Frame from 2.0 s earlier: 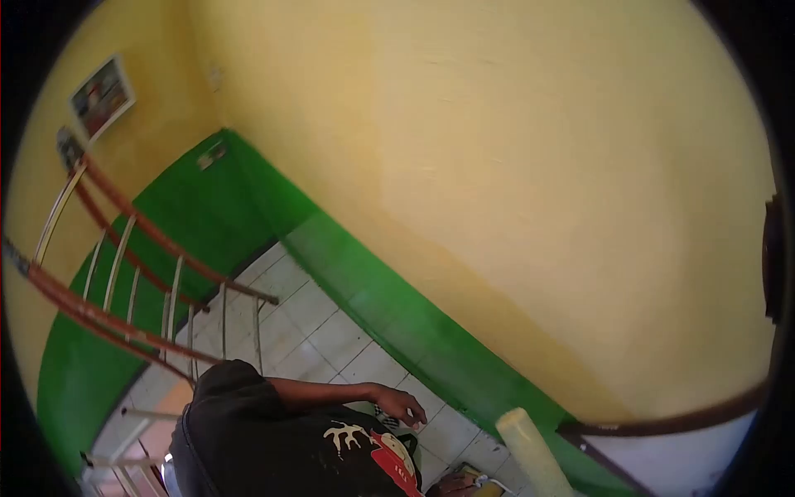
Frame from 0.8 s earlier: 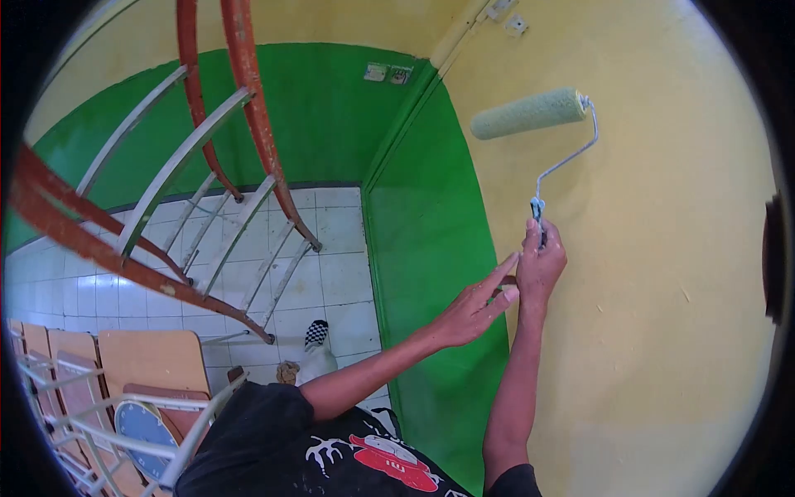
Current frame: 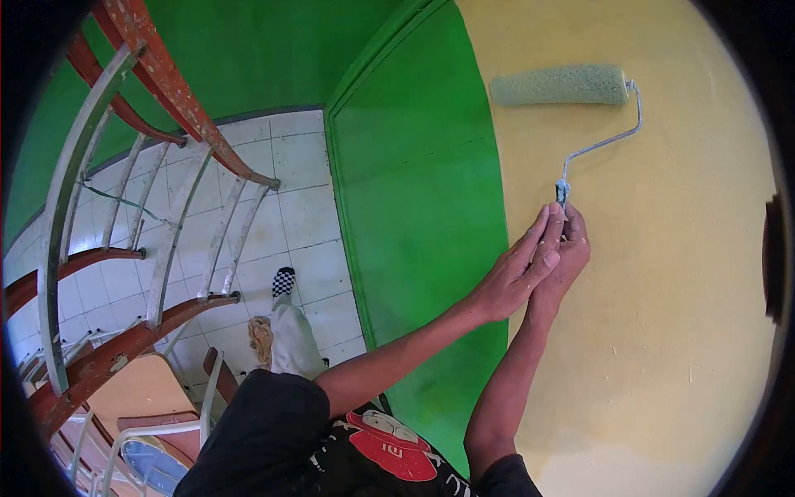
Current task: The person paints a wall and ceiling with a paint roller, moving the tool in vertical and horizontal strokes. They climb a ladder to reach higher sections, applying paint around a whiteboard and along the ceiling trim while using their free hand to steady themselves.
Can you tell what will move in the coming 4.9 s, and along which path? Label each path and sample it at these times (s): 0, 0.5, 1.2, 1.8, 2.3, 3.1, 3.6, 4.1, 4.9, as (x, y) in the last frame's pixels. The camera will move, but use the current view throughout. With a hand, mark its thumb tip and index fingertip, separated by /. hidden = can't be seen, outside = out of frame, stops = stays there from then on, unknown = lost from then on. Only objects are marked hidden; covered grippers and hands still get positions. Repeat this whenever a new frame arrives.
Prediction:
paint roller: (560, 86) (559, 174) (546, 160) (554, 262) (557, 343) (556, 346) (536, 402) (539, 389) (551, 412)
left hand: (554, 255)/(541, 209) (538, 343)/(534, 291) (525, 326)/(520, 276) (512, 404)/(516, 359) (504, 453)/(511, 417) (499, 453)/(506, 417) (481, 491)/(492, 462) (476, 480)/(488, 451) (465, 461)/(484, 437)
right hand: (556, 208)/(555, 208) (547, 295)/(549, 287) (535, 280)/(537, 274) (527, 362)/(528, 356) (520, 420)/(524, 412) (515, 421)/(520, 413) (500, 464)/(505, 458) (495, 453)/(501, 446) (487, 440)/(489, 432)

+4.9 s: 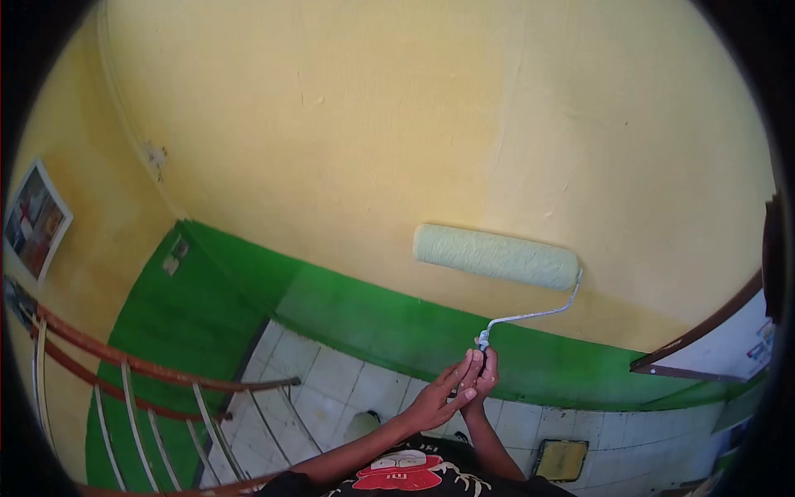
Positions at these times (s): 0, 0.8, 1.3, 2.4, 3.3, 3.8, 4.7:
left hand: (475, 391)/(471, 352) (612, 257)/(570, 109) unknown
right hand: (481, 351)/(482, 342) (577, 96)/(566, 114) unknown

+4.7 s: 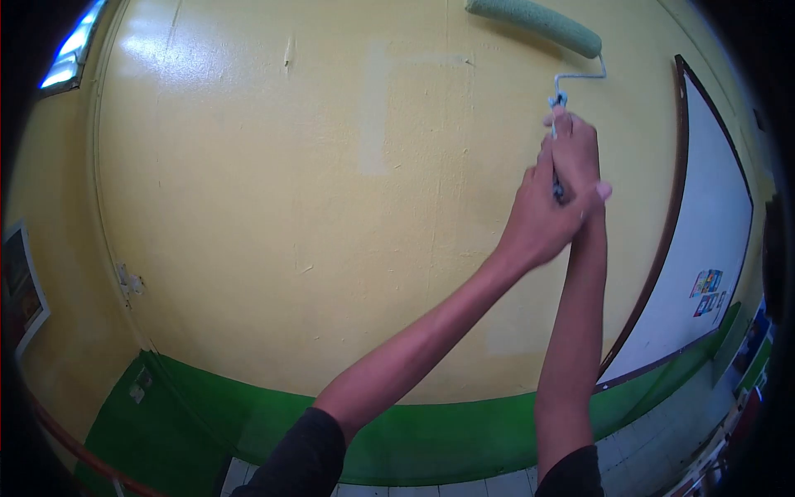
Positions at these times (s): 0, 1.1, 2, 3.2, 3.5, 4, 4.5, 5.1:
paint roller: (537, 20) (485, 355) (512, 178) (398, 118) (381, 121) (364, 16) (366, 34) (393, 294)
left hand: (608, 195)/(547, 145) (500, 462)/(492, 437) (533, 342)/(514, 308) (411, 311)/(397, 275) (416, 324)/(387, 275) (404, 166)/(391, 151) (406, 197)/(395, 192) (405, 440)/(391, 408)
right hand: (559, 111)/(550, 132) (493, 435)/(488, 438) (519, 301)/(514, 311) (400, 245)/(400, 260) (386, 246)/(386, 264) (382, 112)/(381, 147) (387, 137)/(385, 170) (392, 389)/(391, 387)

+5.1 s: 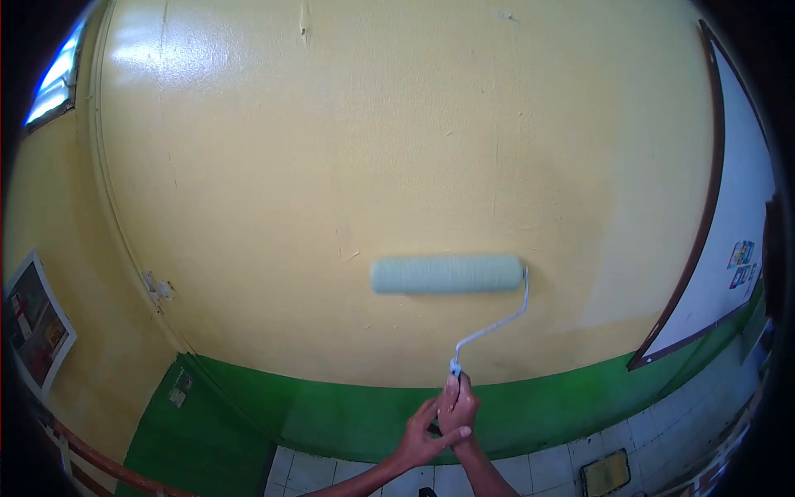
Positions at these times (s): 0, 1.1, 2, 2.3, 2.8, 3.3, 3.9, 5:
paint roller: (447, 275) (568, 108) (553, 331) (589, 240) (566, 322) (575, 320) (638, 326) (622, 334)
left hand: (467, 430)/(450, 396) (613, 313)/(581, 268) (571, 446)/(556, 415) (605, 395)/(587, 364) (577, 438)/(563, 411) (583, 435)/(572, 406) (578, 425)/(570, 402) (516, 382)/(529, 387)
right hand: (452, 378)/(450, 374) (593, 239)/(581, 245) (562, 407)/(558, 408) (599, 340)/(591, 342) (572, 398)/(568, 397) (579, 398)/(574, 397) (600, 390)/(585, 394) (579, 371)/(563, 377)

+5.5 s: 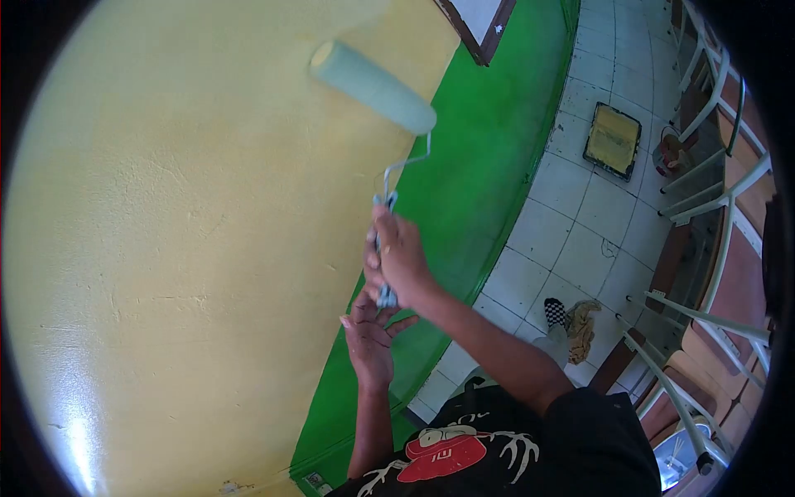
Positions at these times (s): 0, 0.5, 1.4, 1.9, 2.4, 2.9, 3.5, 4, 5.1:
paint roller: (374, 87) (376, 91) (373, 115) (366, 135) (354, 167) (350, 176) (327, 270) (345, 188) (331, 252)
left hand: (339, 317)/(373, 286) (347, 330)/(378, 298) (377, 273)/(389, 252) (367, 297)/(378, 275) (363, 325)/(375, 305) (364, 331)/(377, 309) (359, 398)/(369, 378) (369, 340)/(379, 320) (353, 393)/(362, 372)
right hand: (379, 205)/(372, 235) (382, 205)/(376, 235) (388, 224)/(383, 251) (376, 251)/(373, 278) (369, 282)/(367, 307) (370, 286)/(371, 312) (356, 367)/(360, 387) (371, 299)/(374, 324) (354, 359)/(358, 378)

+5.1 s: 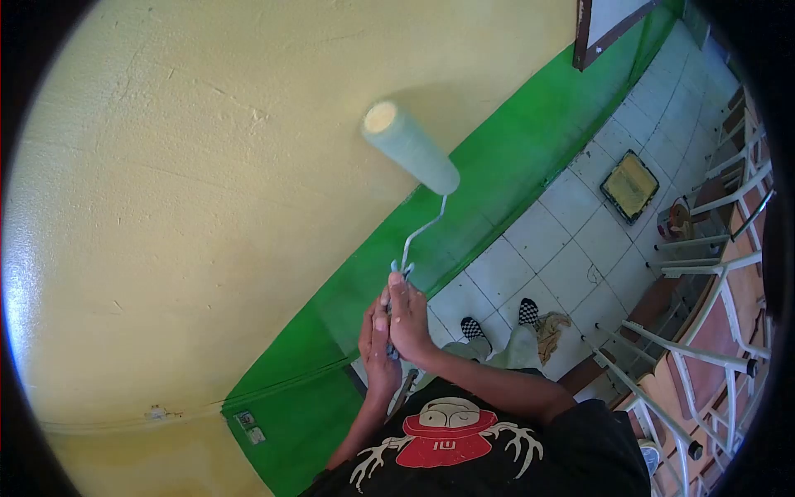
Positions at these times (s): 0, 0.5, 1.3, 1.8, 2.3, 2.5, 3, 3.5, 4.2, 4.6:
paint roller: (411, 148) (336, 239) (552, 23) (572, 7) (575, 9) (579, 8) (570, 17) (549, 30) (533, 49) outside
left hand: (376, 320)/(386, 298) (387, 380)/(360, 358) (522, 147)/(524, 144) (553, 107)/(553, 109) (556, 108)/(553, 111) (559, 110)/(555, 112) (556, 119)/(549, 119) (545, 153)/(535, 149) (589, 147)/(572, 126) (628, 112)/(570, 65)
right hand: (395, 276)/(385, 303) (356, 346)/(356, 370) (538, 107)/(523, 133) (564, 77)/(552, 98) (564, 79)/(554, 101) (571, 77)/(559, 98) (565, 87)/(553, 108) (550, 117)/(540, 145) (584, 134)/(582, 145) (567, 81)/(564, 90)

